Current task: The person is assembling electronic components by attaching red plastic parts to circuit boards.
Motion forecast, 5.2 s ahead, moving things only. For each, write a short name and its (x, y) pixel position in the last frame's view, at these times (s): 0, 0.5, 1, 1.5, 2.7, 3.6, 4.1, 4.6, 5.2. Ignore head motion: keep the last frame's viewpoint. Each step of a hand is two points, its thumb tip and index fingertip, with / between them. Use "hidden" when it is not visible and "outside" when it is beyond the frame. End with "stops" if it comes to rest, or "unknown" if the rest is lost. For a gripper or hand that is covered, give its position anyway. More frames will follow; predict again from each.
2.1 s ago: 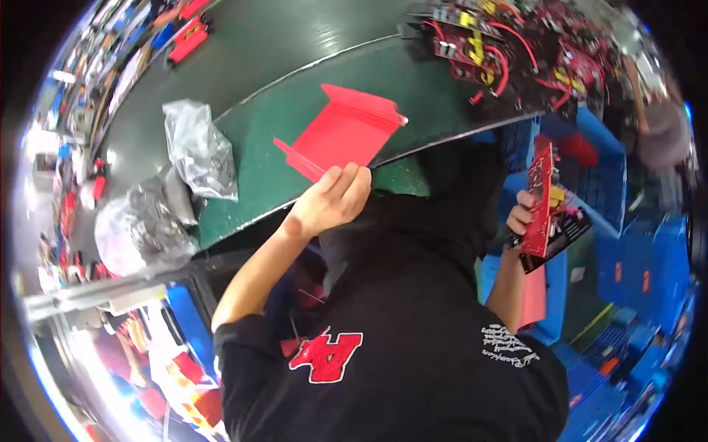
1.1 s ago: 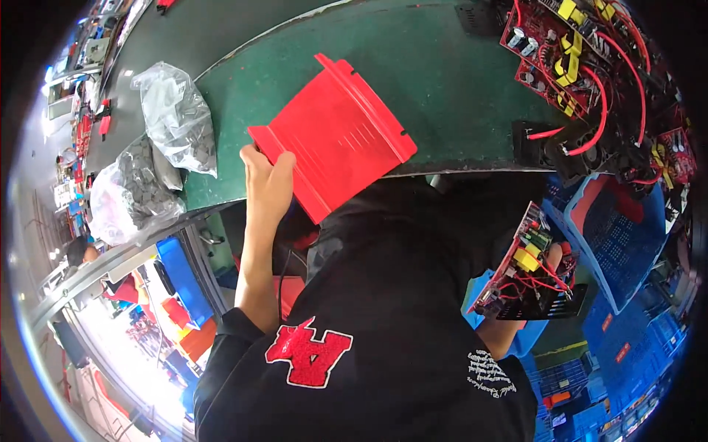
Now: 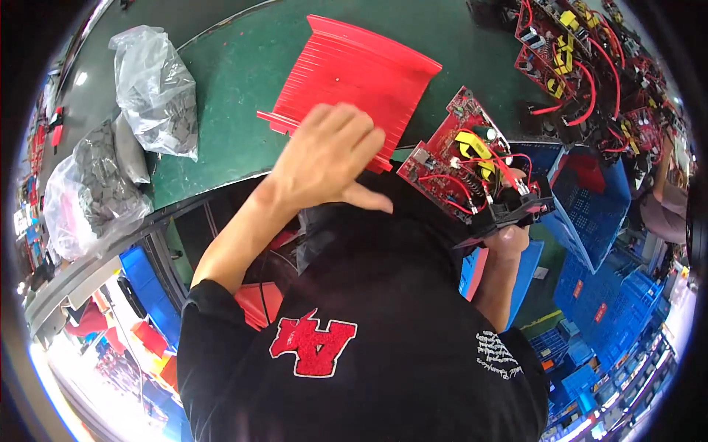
red ribbed housing shell: (348, 91) (337, 38) (346, 88) (349, 91) (355, 95) stops
red circuit board with black end panels: (470, 166) (513, 167) (506, 166) (504, 171) (502, 176) (448, 155) (411, 156) (409, 152) (402, 153)
left hand: (389, 175)/(368, 145) (350, 102)/(309, 116) (338, 45)/(328, 26) (335, 45)/(332, 32) (340, 41)/(330, 29) (301, 124)/(296, 130) (293, 126)/(290, 129) stops
right hand: (505, 230)/(505, 169) (537, 232)/(527, 169) (527, 234)/(519, 179) (520, 237)/(519, 190) (521, 240)/(516, 194) (475, 228)/(486, 174) (447, 221)/(457, 174) (444, 225)/(459, 172) (450, 217)/(456, 168)

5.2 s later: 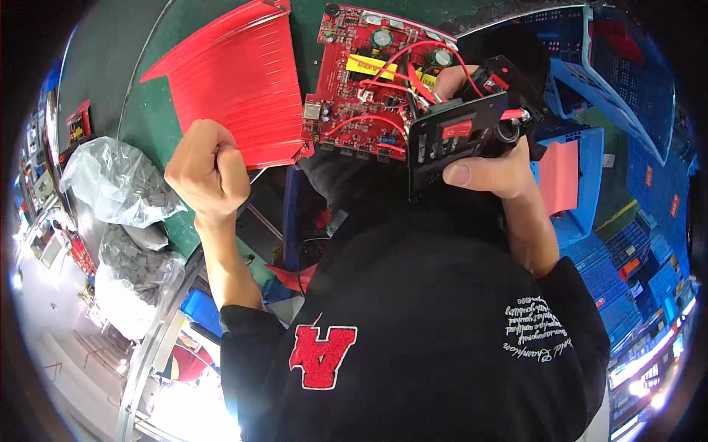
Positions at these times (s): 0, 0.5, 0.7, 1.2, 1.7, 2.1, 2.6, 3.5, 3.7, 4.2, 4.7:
red ribbed housing shell: (236, 88) (234, 85) (233, 83) (234, 81) (223, 73) (162, 117) (165, 115) hidden hidden hidden hidden
red circuit board with black end panels: (385, 86) (371, 86) (363, 90) (348, 105) (315, 99) (300, 79) (262, 69) hidden hidden hidden hidden
left hand: (225, 146)/(228, 150) (224, 145)/(225, 149) (228, 149)/(227, 153) (228, 155)/(227, 158) (231, 148)/(229, 151) (245, 120)/(206, 100) (224, 133)/(274, 128) outside outside (144, 23)/outside (259, 83)/(284, 71)
right hand: (451, 170)/(445, 86) (443, 168)/(431, 72) (432, 167)/(420, 71) (428, 177)/(405, 92) (368, 164)/(345, 64) (305, 107)/(316, 60) (274, 51)/(285, 8) unknown

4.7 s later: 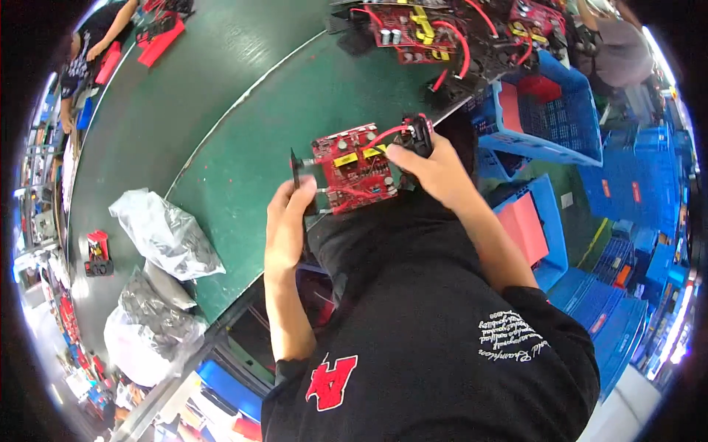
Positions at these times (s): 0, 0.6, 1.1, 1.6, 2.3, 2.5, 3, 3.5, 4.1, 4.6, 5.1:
red circuit board with black end panels: (356, 168) (438, 188) (527, 245) (491, 264) (537, 240) (531, 235) (493, 213) (475, 197) (471, 196) (460, 207) (459, 189)
red ribbed housing shell: (539, 88) (539, 88) (539, 88) (533, 93) (536, 136) (403, 153) (303, 151) (305, 154) (299, 151) (306, 140) (315, 134)
left hand: (315, 181)/(322, 179) (376, 178)/(339, 172) (538, 121)/(535, 112) (522, 90)/(521, 87) (493, 73)/(489, 75) (324, 102)/(335, 104) (245, 140)/(258, 134) (261, 146)/(250, 156) (261, 161)/(247, 159) (267, 147)/(258, 166) (299, 154)/(265, 158)
right hand: (392, 151)/(393, 151) (404, 214)/(400, 177) (549, 247)/(539, 239) (515, 262)/(508, 261) (549, 223)/(545, 228) (534, 198)/(531, 209) (510, 185)/(499, 180) (517, 176)/(495, 166) (513, 171)/(481, 160) (500, 193)/(475, 175) (516, 181)/(479, 157)

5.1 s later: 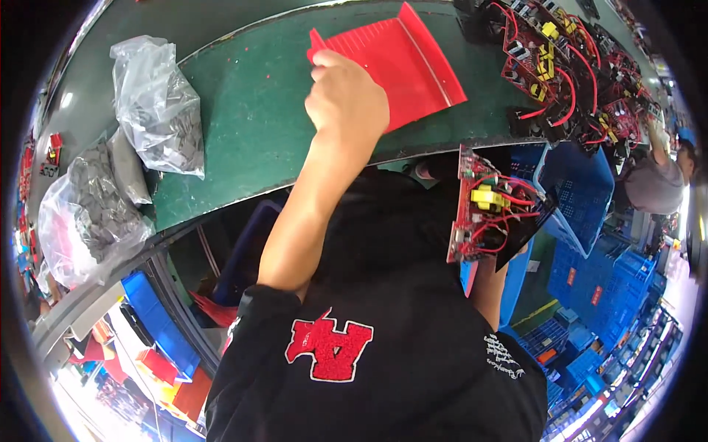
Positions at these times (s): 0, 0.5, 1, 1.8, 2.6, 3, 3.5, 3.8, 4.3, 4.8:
red circuit board with black end panels: (490, 206) (497, 201) (489, 203) (471, 205) (483, 207) (474, 202) (458, 150) (433, 145) (426, 138) (425, 136)
red ribbed housing shell: (389, 72) (376, 80) (410, 41) (391, 54) (370, 64) (375, 64) (436, 46) (425, 75) (428, 85) (425, 83)
left hand: (357, 82)/(319, 65) (451, 80)/(423, 63) (383, 93)/(381, 78) (346, 135)/(341, 116) (317, 139)/(307, 121) (313, 144)/(334, 121) (348, 97)/(364, 45) (325, 109)/(362, 61) stops
right hand: (534, 228)/(515, 188) (518, 231)/(508, 189) (519, 238)/(507, 189) (507, 218)/(491, 183) (519, 238)/(495, 211) (509, 197)/(484, 188) (488, 209)/(491, 164) (453, 207)/(460, 160) (443, 200)/(448, 157) (443, 196)/(449, 153)

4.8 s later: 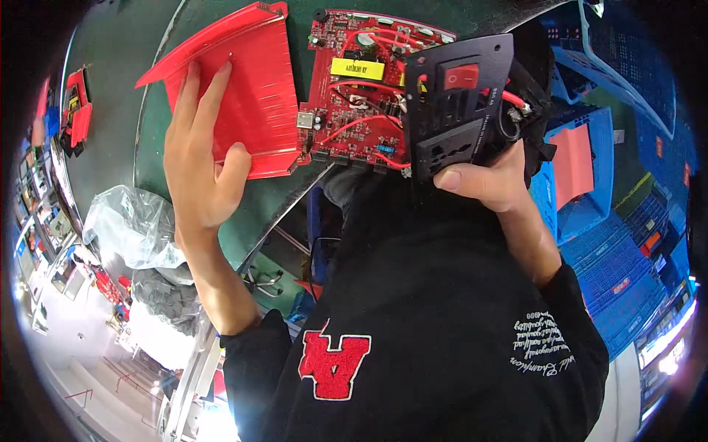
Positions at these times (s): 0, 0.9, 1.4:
red circuit board with black end panels: (372, 91) (356, 86) (341, 88)
left hand: (235, 146)/(230, 67) (241, 151)/(230, 71) (236, 163)/(225, 78)
right hand: (437, 178)/(432, 84) (431, 168)/(425, 74) (422, 199)/(410, 76)

